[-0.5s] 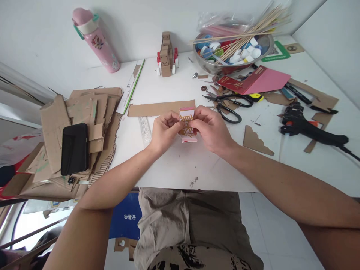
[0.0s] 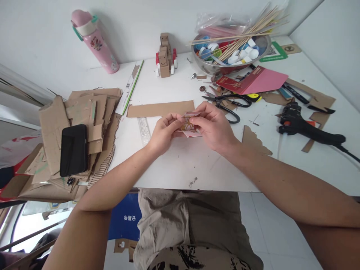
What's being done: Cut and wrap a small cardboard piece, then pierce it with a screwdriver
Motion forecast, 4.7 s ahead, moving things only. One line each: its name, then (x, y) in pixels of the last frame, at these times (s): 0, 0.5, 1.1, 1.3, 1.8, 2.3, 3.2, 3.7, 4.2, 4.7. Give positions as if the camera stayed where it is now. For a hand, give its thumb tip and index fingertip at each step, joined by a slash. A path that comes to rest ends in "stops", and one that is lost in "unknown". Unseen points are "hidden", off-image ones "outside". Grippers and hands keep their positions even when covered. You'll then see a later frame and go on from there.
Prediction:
small cardboard piece with printed pink side: (190, 126) (193, 125) (185, 124) (186, 124) (187, 127) (194, 125) (184, 131) (182, 121) stops
left hand: (186, 118)/(181, 121) (189, 119)/(185, 124) (184, 119)/(178, 121) (184, 120)/(178, 121) (182, 119)/(175, 120) (189, 117)/(183, 122) (193, 117)/(174, 128) (178, 110)/(173, 121) (183, 129)/(185, 118) (179, 129)/(181, 119)
right hand: (184, 120)/(195, 117) (186, 118)/(196, 115) (179, 120)/(185, 118) (180, 121)/(186, 120) (182, 121)/(185, 123) (183, 114)/(192, 119) (180, 121)/(181, 123) (183, 129)/(180, 114) (181, 131)/(184, 121) (181, 130)/(178, 121)

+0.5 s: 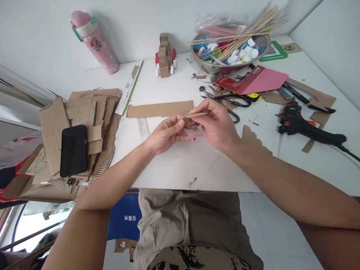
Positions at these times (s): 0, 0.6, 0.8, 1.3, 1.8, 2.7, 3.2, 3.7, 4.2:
small cardboard piece with printed pink side: (192, 125) (185, 124) (186, 125) (186, 127) (193, 125) (184, 131) (182, 121) stops
left hand: (188, 119)/(184, 124) (183, 119)/(177, 121) (183, 120)/(177, 121) (181, 119)/(175, 120) (189, 117)/(182, 123) (192, 117)/(173, 129) (177, 110)/(173, 121) (182, 130)/(184, 118) (178, 129)/(181, 119)
right hand: (185, 118)/(195, 115) (179, 121)/(185, 118) (180, 121)/(186, 120) (182, 121)/(185, 123) (182, 115)/(191, 119) (179, 121)/(181, 123) (182, 129)/(180, 115) (181, 131)/(184, 121) (181, 130)/(178, 122)

